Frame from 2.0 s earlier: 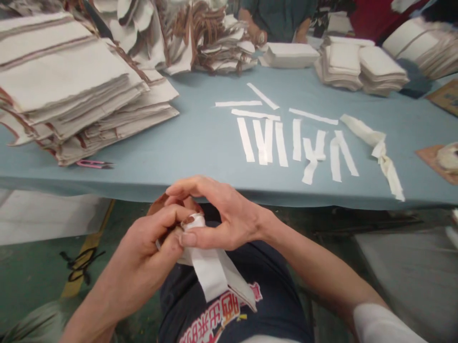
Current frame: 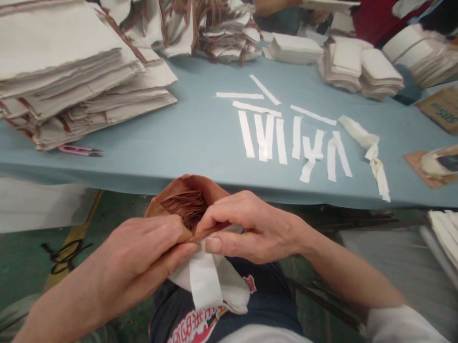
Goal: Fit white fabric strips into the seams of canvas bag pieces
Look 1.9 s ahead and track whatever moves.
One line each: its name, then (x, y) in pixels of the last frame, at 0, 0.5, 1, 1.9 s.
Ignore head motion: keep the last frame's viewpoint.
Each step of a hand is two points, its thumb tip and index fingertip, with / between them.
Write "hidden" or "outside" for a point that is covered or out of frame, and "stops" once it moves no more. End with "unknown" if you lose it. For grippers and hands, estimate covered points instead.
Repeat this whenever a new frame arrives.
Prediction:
cream canvas bag piece with brown lining: (199, 238) (200, 248) (208, 249) (203, 246)
white fabric strip: (205, 274) (200, 276) (206, 286) (214, 282)
left hand: (195, 238)/(180, 259) (184, 245)/(184, 261) (190, 249)/(172, 283) (193, 244)/(176, 285)
right hand: (196, 242)/(205, 248) (204, 242)/(196, 250) (209, 250)/(206, 254) (209, 244)/(209, 251)

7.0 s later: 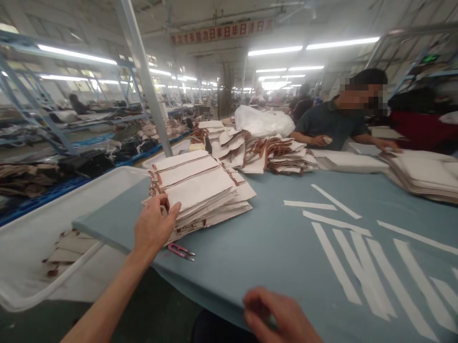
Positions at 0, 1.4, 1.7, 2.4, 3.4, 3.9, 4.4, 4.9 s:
cream canvas bag piece with brown lining: hidden (351, 189) outside outside outside outside outside outside
left hand: (176, 204)/(168, 200) (188, 179)/(181, 176) (208, 182)/(202, 183) outside outside outside outside outside
right hand: (240, 313)/(241, 310) (403, 136)/(420, 179) outside outside outside unknown

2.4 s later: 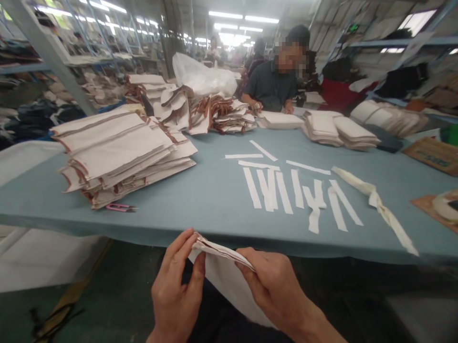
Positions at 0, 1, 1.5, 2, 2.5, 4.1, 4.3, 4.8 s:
cream canvas bag piece with brown lining: (230, 276) (216, 271) (225, 287) (225, 288) (214, 278) (226, 283) (231, 284) (227, 278)
left hand: (198, 252)/(198, 240) (223, 288)/(222, 308) (221, 293)/(223, 315) (225, 295)/(220, 319) (217, 290)/(221, 307) (216, 280)/(220, 282) (223, 287)/(226, 283) (231, 281)/(233, 282)
right hand: (237, 258)/(231, 265) (217, 300)/(231, 285) (218, 304)/(234, 296) (219, 307)/(231, 301) (223, 295)/(231, 294) (244, 293)/(237, 294) (242, 292)/(235, 295) (236, 278)/(236, 284)

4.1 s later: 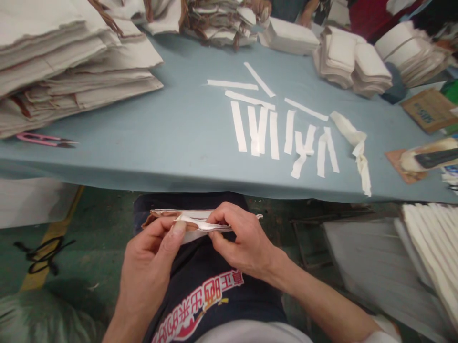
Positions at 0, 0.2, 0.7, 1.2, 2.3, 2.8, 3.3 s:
cream canvas bag piece with brown lining: (197, 225) (202, 225) (198, 221) (192, 217) (206, 230) (210, 230) (199, 223)
left hand: (183, 223)/(191, 223) (191, 230)/(198, 224) (201, 224)/(205, 223) (203, 222)/(203, 230) (204, 224)/(203, 227) (206, 227)/(200, 230) (208, 222)/(199, 221)
right hand: (215, 233)/(208, 234) (214, 232)/(205, 236) (207, 220)/(207, 226) (209, 215)/(216, 220) (212, 223)/(211, 223) (213, 218)/(212, 219) (206, 221)/(205, 217)

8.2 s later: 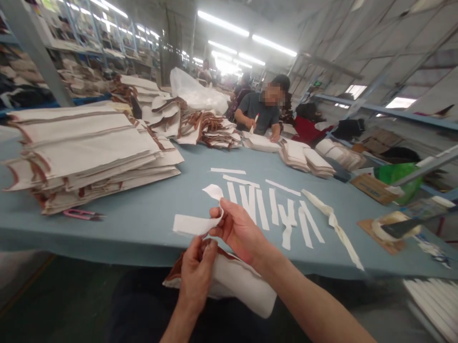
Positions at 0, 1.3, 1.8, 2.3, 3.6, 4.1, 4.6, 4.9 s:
cream canvas bag piece with brown lining: (225, 279) (200, 284) (207, 296) (215, 307) (186, 311) (192, 309) (189, 306) (195, 316)
white fabric strip: (204, 223) (222, 270) (225, 272) (228, 273) (202, 294) (202, 295) (201, 291) (209, 326)
left hand: (217, 240)/(217, 238) (234, 291)/(230, 309) unknown
right hand: (217, 197)/(217, 211) (228, 260)/(219, 272) unknown

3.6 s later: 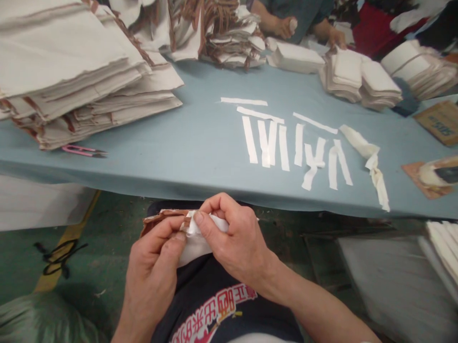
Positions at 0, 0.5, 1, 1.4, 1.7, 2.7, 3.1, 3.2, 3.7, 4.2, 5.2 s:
cream canvas bag piece with brown lining: (192, 238) (200, 236) (196, 233) (203, 241) (205, 240) (197, 250) (208, 254) (209, 255) (210, 251) (208, 252) (211, 266)
white fabric strip: (209, 225) (209, 225) (208, 222) (217, 251) (223, 244) (205, 280) (206, 286) (210, 290) (229, 297) (225, 313) (199, 274)
right hand: (196, 214)/(200, 223) (200, 212)/(200, 219) (196, 218)/(208, 219) (184, 231)/(209, 232) (203, 203)/(214, 218) (182, 247)/(201, 238) (169, 245)/(202, 236) (175, 247)/(207, 238) (220, 234)/(225, 243) (215, 250)/(220, 254) (209, 245)/(205, 248)

